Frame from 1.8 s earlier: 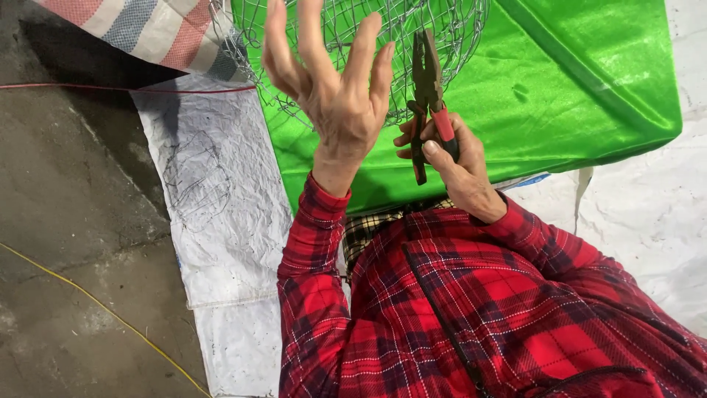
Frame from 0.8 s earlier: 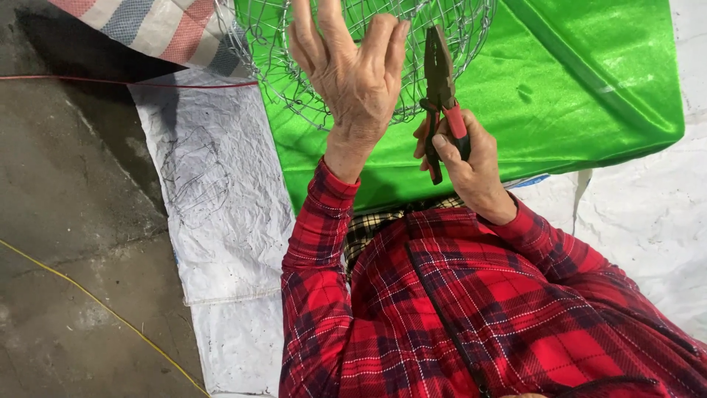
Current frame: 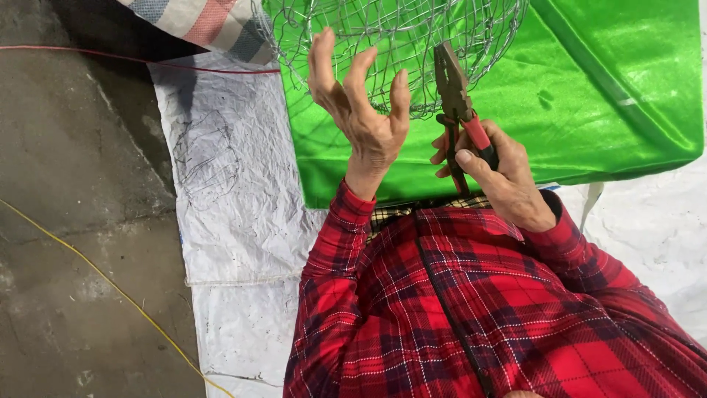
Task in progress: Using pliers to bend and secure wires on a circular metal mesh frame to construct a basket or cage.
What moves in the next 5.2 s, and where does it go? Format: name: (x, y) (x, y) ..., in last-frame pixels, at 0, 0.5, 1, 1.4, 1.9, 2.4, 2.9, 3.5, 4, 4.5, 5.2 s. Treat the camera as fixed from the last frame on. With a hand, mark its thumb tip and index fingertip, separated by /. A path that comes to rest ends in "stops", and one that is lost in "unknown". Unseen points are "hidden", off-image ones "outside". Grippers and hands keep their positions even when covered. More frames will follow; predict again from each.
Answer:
pliers with red and black handles: (458, 114) (460, 110) (451, 113) (461, 113) (468, 106) (460, 114) (464, 121) (445, 137) (445, 132) (447, 127) (454, 109)
round wire mesh basket: (392, 31) (394, 32) (395, 33) (392, 33) (392, 31) (392, 35) (394, 51) (388, 61) (394, 45) (403, 27) (403, 26)
left hand: (405, 66)/(380, 49) (406, 75)/(376, 50) (424, 83)/(378, 56) (415, 82)/(373, 54) (410, 82)/(374, 49) (418, 91)/(373, 50) (418, 97)/(369, 62) (416, 95)/(367, 59) (417, 96)/(370, 57) (425, 99)/(374, 53) (426, 95)/(377, 58)
right hand: (458, 158)/(458, 147) (456, 152)/(456, 138) (448, 155)/(457, 142) (462, 153)/(464, 136) (474, 151)/(472, 139) (469, 156)/(467, 147) (472, 161)/(469, 153) (469, 166)/(449, 155) (458, 162)/(439, 146) (458, 159)/(442, 152) (470, 144)/(447, 132)

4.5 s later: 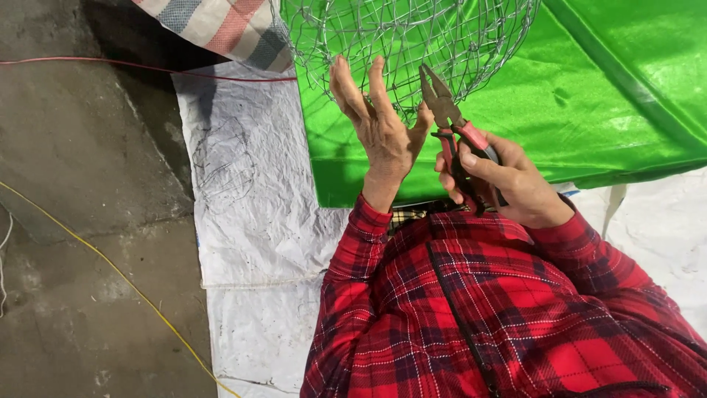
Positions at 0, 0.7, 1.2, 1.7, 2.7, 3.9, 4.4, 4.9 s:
pliers with red and black handles: (453, 127) (459, 110) (451, 110) (453, 106) (451, 128) (437, 114) (442, 123) (439, 137)
round wire mesh basket: (409, 33) (409, 33) (404, 47) (408, 43) (405, 50) (406, 50) (406, 50) (411, 47)
left hand: (431, 101)/(381, 58) (432, 98)/(384, 63) (442, 115)/(384, 65) (443, 109)/(389, 71) (436, 105)/(384, 68) (384, 86)/(379, 87) (383, 87)/(382, 77) (378, 77)/(378, 72)
right hand: (463, 158)/(448, 152) (475, 143)/(452, 132) (471, 141)/(455, 135) (473, 144)/(454, 134) (468, 166)/(456, 157) (450, 143)/(432, 135) (469, 157)/(450, 144) (465, 173)/(453, 167)

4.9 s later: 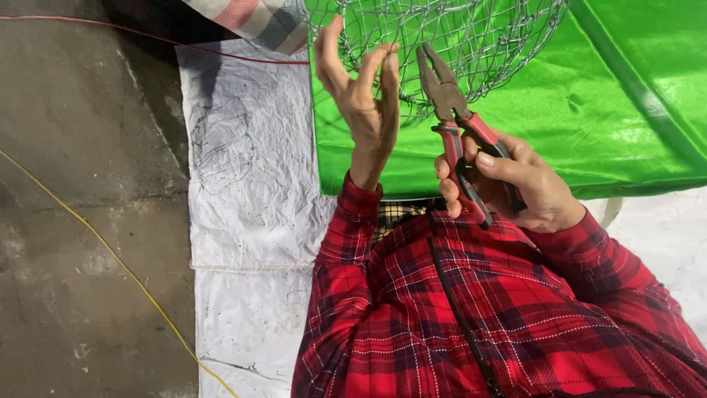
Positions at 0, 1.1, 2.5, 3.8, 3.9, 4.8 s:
pliers with red and black handles: (456, 122) (442, 97) (439, 96) (438, 104) (436, 104) (433, 121)
round wire mesh basket: (433, 29) (438, 29) (432, 35) (431, 42) (430, 44) (424, 51)
left hand: (396, 57)/(396, 52) (401, 64)/(403, 74) (398, 65)/(398, 84) (400, 63)/(397, 66) (400, 61)/(396, 68) (383, 76)/(374, 74)
right hand: (479, 161)/(467, 154) (485, 124)/(458, 119) (463, 125)/(440, 115) (457, 131)/(433, 121) (458, 134)/(434, 127) (455, 149)/(441, 147)

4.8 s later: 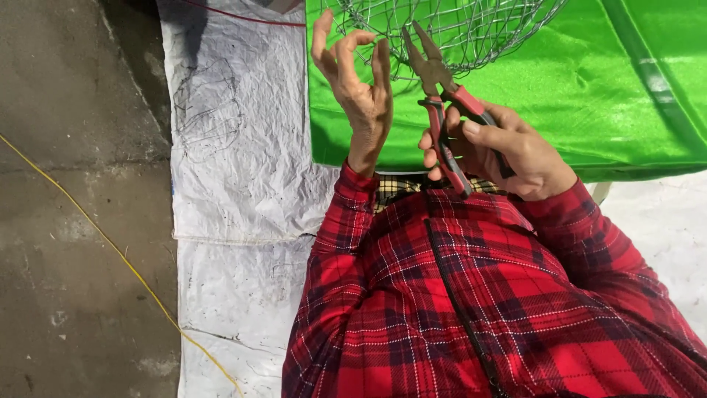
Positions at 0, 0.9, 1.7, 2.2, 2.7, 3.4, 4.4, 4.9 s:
pliers with red and black handles: (443, 96) (437, 80) (469, 108) (461, 93) (407, 74) (392, 74) (390, 67) (395, 71)
left hand: (388, 42)/(378, 40) (397, 42)/(396, 38) (395, 34)/(401, 35) (370, 29)/(358, 14) (359, 21)/(359, 2) (357, 16)/(368, 11) (365, 19)/(370, 12) (365, 22)/(369, 17)
right hand: (466, 128)/(450, 125) (461, 106)/(435, 105) (497, 139)/(472, 132) (487, 126)/(460, 119) (436, 97)/(409, 97) (412, 101)/(401, 106) (412, 92)/(391, 91) (410, 96)/(393, 93)

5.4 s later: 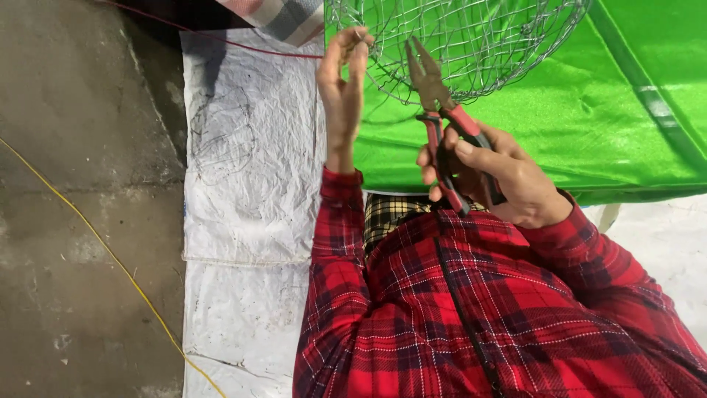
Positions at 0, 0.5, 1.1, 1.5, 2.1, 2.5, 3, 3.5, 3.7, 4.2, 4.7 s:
pliers with red and black handles: (440, 113) (479, 93) (468, 66) (449, 43) (451, 27) (442, 38) (440, 36) (444, 38) (440, 37) (457, 100) (511, 76)
round wire mesh basket: (455, 25) (449, 12) (442, 10) (445, 15) (442, 14) (440, 13) (442, 14) (442, 12) (440, 13) (442, 11) (440, 20)
left hand: (365, 51)/(367, 38) (351, 18)/(355, 18) outside outside unknown
right hand: (457, 147)/(440, 141) (490, 130)/(479, 124) (501, 109)/(468, 91) (491, 73)/(466, 76) (492, 56)/(449, 44) (487, 63)/(460, 68) (482, 63)/(453, 63) (470, 75)/(438, 63) (468, 75)/(440, 66) (490, 142)/(467, 135) (526, 126)/(514, 111)

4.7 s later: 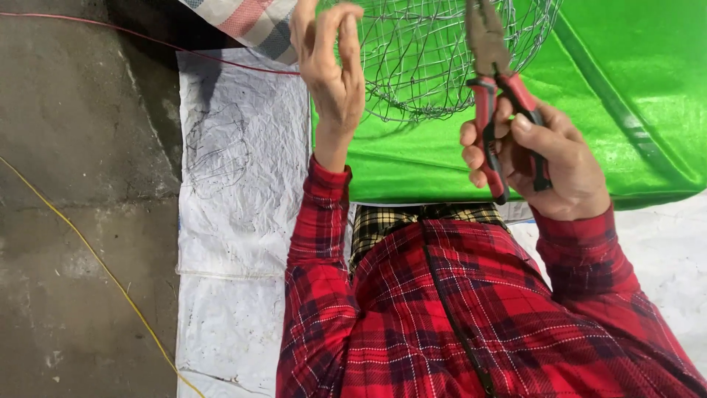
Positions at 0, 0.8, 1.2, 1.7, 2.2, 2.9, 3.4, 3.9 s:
pliers with red and black handles: (495, 81) (555, 116) (551, 119) (561, 125) (630, 68) (576, 56) (578, 53) (602, 68)
round wire mesh basket: (425, 31) (436, 39) (436, 39) (436, 39) (436, 39) (455, 32) (460, 39) (459, 62)
left hand: (353, 22)/(359, 14) (372, 122)/(352, 102) (341, 129)/(321, 114) (377, 82)/(366, 53) outside outside outside (307, 33)/(319, 17)
right hand: (513, 128)/(500, 114) (546, 133)/(544, 135) (541, 146)/(540, 141) (548, 170)/(554, 152) (600, 99)/(613, 84) (542, 77)/(558, 64) (560, 70)/(564, 74) (633, 30)/(628, 43)

